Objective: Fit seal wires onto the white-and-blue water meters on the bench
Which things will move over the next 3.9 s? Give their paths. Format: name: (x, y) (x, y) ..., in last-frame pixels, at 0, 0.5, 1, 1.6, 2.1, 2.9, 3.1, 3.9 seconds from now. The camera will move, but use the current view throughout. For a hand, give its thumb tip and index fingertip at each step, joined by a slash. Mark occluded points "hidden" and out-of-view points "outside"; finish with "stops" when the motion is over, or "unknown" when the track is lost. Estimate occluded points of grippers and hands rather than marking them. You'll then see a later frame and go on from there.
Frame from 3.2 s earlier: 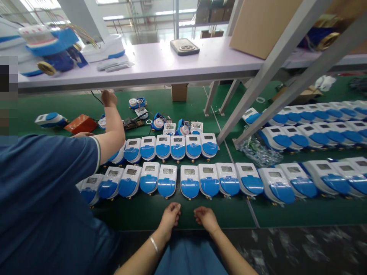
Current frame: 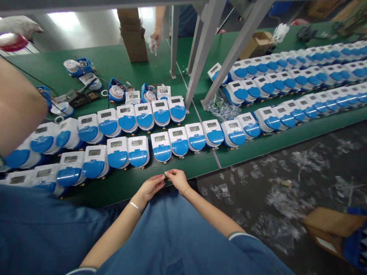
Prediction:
small seal with green wire: (165, 176) (165, 174) (167, 174) (165, 173) (167, 172) (166, 169) (165, 169) (165, 165)
left hand: (164, 178)/(163, 176) (164, 174)/(163, 176) (167, 173)/(166, 175) (165, 172)/(163, 175) (165, 171)/(164, 173) (165, 167)/(164, 170) (165, 167)/(164, 169) (166, 164)/(165, 167)

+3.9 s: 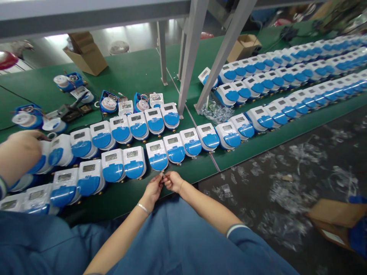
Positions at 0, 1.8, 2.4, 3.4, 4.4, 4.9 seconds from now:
small seal with green wire: hidden (197, 98) (158, 190) (136, 181) (138, 185) (133, 191)
left hand: (164, 173)/(163, 175) (173, 165)/(172, 166) (161, 196)/(163, 199) (137, 180)/(139, 180) (140, 187)/(140, 190) (131, 193)/(132, 188)

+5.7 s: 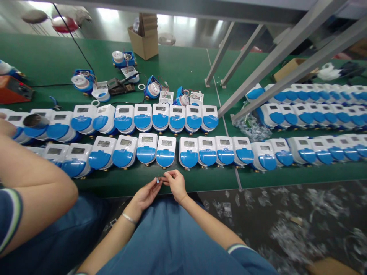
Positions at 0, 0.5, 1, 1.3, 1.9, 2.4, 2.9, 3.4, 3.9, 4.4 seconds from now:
left hand: (155, 181)/(157, 179) (153, 183)/(156, 179) (156, 181)/(158, 178) (158, 179)/(158, 177) (158, 180)/(158, 178) (160, 179)/(159, 177) (160, 178)/(158, 176) stops

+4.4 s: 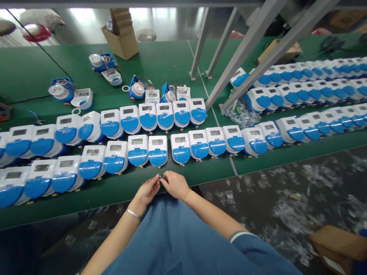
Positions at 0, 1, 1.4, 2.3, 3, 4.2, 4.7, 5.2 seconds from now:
small seal with green wire: (159, 178) (162, 177) (160, 176) (159, 172) (158, 170) hidden hidden hidden
left hand: (158, 177)/(158, 177) (162, 177)/(162, 178) (160, 176)/(160, 177) (159, 171)/(159, 173) (158, 169)/(158, 171) unknown
right hand: (162, 178)/(164, 178) (165, 178)/(165, 182) (165, 176)/(165, 181) (162, 172)/(161, 178) (160, 171)/(160, 175) (231, 108)/(226, 108) unknown

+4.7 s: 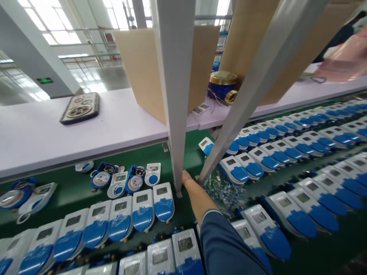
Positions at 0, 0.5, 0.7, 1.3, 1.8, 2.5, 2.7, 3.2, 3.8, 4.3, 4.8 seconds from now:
small seal with green wire: hidden (185, 211) outside outside outside outside outside outside outside outside outside

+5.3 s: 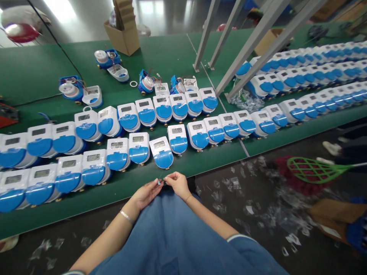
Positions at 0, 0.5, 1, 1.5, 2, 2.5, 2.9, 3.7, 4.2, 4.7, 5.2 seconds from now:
small seal with green wire: (160, 182) (161, 182) (161, 182) (161, 182) (158, 184) (162, 182) (163, 182) (165, 182) (165, 182) (166, 178) (166, 177)
left hand: (158, 181)/(159, 181) (160, 181)/(161, 181) (159, 181)/(161, 180) (159, 181)/(161, 180) (158, 183)/(160, 182) (160, 183)/(159, 177) (163, 182)/(162, 183) (164, 180)/(164, 181) (165, 179)/(163, 181) (166, 177)/(165, 179) (166, 174)/(166, 177)

